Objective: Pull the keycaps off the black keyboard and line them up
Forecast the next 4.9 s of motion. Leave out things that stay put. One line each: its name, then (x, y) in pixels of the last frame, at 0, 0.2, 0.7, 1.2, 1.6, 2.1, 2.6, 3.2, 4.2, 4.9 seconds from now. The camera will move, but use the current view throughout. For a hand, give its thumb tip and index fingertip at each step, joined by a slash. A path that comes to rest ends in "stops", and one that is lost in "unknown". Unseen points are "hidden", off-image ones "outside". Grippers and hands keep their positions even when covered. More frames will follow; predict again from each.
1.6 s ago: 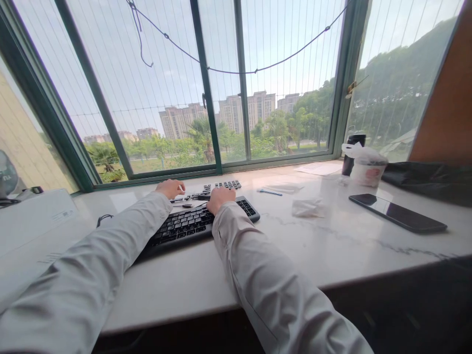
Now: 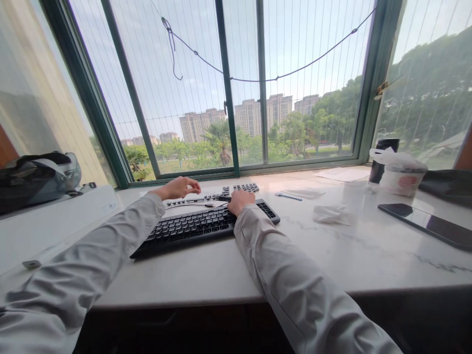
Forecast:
black keycap puller tool: (224, 199) (225, 199) (213, 195) (207, 194) (201, 198) (201, 199) (199, 198) stops
left hand: (202, 193)/(199, 194) (191, 207)/(191, 207) (185, 230)/(189, 228) (190, 228)/(195, 225) (190, 228)/(192, 228) (188, 227)/(188, 229) (188, 227)/(188, 229) (187, 226)/(187, 230) (192, 231)/(196, 228) (192, 231)/(196, 228)
right hand: (231, 204)/(233, 199) (231, 204)/(233, 200) (214, 198)/(217, 204) (191, 187)/(199, 200) (185, 196)/(193, 205) (184, 199)/(193, 207) unknown

